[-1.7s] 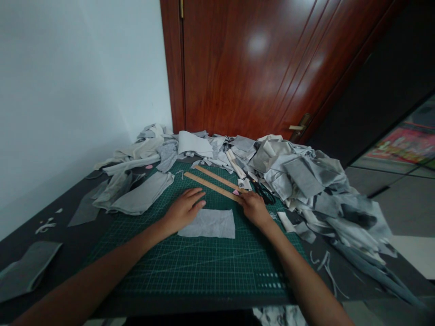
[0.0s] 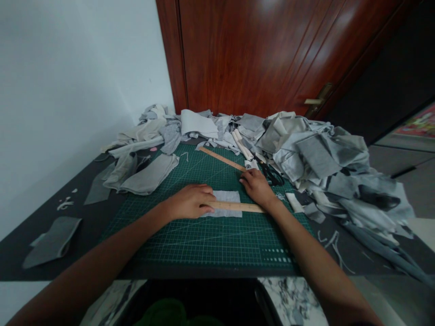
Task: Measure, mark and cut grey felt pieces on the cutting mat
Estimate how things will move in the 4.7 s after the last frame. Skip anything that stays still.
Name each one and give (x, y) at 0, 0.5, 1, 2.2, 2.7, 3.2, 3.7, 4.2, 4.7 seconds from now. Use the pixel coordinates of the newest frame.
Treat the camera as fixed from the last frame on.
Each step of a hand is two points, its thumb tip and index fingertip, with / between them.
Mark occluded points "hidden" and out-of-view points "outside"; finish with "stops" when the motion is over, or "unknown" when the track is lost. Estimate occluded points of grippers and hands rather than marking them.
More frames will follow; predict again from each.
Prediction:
wooden ruler: (217, 205) (218, 209) (214, 211) (214, 214) (212, 215) stops
pink tailor's chalk: (240, 179) (239, 184) (233, 205) (235, 205) hidden hidden hidden hidden hidden
left hand: (212, 210)/(214, 208) (212, 215)/(214, 208) (209, 215)/(214, 210) (207, 216)/(214, 212) stops
right hand: (242, 181)/(240, 178) (237, 183)/(233, 183) (228, 213)/(226, 213) (229, 215)/(229, 214) (229, 217)/(227, 217) stops

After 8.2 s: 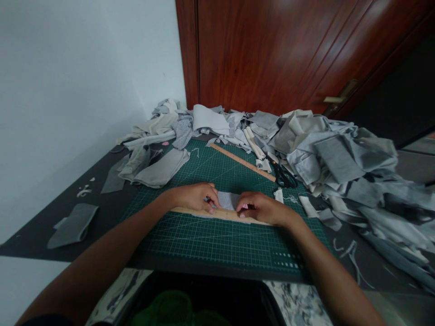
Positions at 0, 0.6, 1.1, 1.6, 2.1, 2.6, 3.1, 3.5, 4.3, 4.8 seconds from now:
wooden ruler: (242, 162) (242, 162) (242, 162) (242, 162) (242, 162) (242, 162) (241, 160) (241, 163) (213, 199) (213, 199)
left hand: (215, 215)/(219, 213) (213, 215)/(219, 212) (212, 213)/(222, 209) (222, 212)/(218, 215) (222, 213)/(225, 214) (230, 224)/(224, 224) (247, 246)/(227, 213) (253, 253)/(228, 213) (254, 258)/(229, 214) (253, 255)/(227, 214)
right hand: (239, 215)/(238, 218) (239, 215)/(237, 217) (240, 215)/(238, 216) (239, 215)/(238, 217) (243, 201)/(239, 205) (248, 186)/(245, 188) (259, 174)/(255, 174) (262, 177)/(263, 179) (247, 205)/(251, 202) (233, 204)/(232, 205)

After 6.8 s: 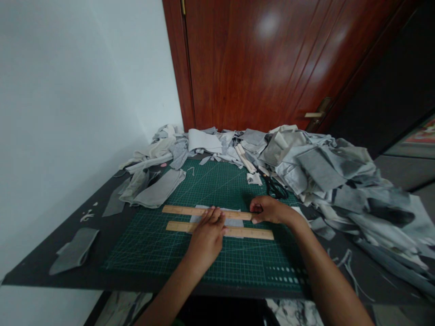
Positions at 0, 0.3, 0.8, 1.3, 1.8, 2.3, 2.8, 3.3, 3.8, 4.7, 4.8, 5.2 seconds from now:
pink tailor's chalk: hidden hidden hidden hidden hidden hidden hidden hidden hidden (260, 188) (261, 186) (249, 188)
right hand: (254, 223)/(252, 216) (254, 223)/(253, 217) (254, 223)/(252, 217) (254, 223)/(253, 217) (254, 222)/(253, 217) (254, 222)/(253, 217) (253, 221)/(253, 217) (253, 222)/(252, 217) (254, 221)/(253, 215) (257, 187)/(254, 190) (257, 184)/(254, 186) (242, 188)/(245, 189)

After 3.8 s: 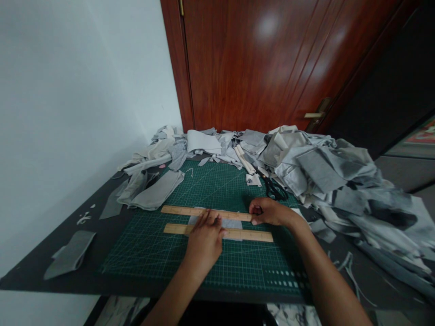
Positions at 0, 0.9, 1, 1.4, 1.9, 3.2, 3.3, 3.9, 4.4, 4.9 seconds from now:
pink tailor's chalk: hidden (260, 190) (261, 187) (248, 190) (251, 189) (195, 206) (195, 206) (194, 207) (199, 208) (212, 208)
right hand: (254, 224)/(252, 218) (256, 189)/(254, 192) (256, 186)/(253, 187) (242, 189)/(244, 191) (244, 193)/(245, 189) (195, 206)/(192, 208) (195, 206)/(192, 208) (195, 207)/(192, 211) (202, 207)/(197, 210) (214, 207)/(210, 212)

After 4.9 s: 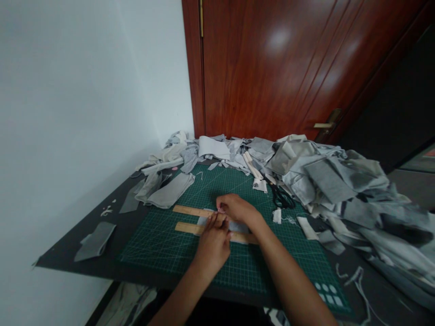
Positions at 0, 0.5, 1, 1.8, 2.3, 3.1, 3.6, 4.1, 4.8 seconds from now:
wooden ruler: (218, 216) (218, 216) (218, 216) (218, 216) (218, 216) (218, 216) (217, 213) (216, 210) (220, 202)
pink tailor's chalk: (220, 210) (229, 211) (242, 213) (247, 213) (242, 213) (244, 207) (251, 213) (250, 208) (238, 218)
left hand: (228, 233)/(233, 222) (227, 233)/(232, 222) (227, 232)/(232, 222) (227, 232)/(230, 221) (227, 231)/(230, 221) (227, 231)/(231, 221) (226, 231)/(232, 222) (225, 232)/(228, 232) (227, 232)/(229, 235)
right hand: (222, 209)/(218, 213) (231, 210)/(228, 214) (243, 213)/(240, 216) (247, 214)/(246, 214) (242, 213)/(242, 214) (245, 208)/(243, 207) (249, 224)/(248, 217) (248, 216)/(247, 212) (237, 219)/(236, 222)

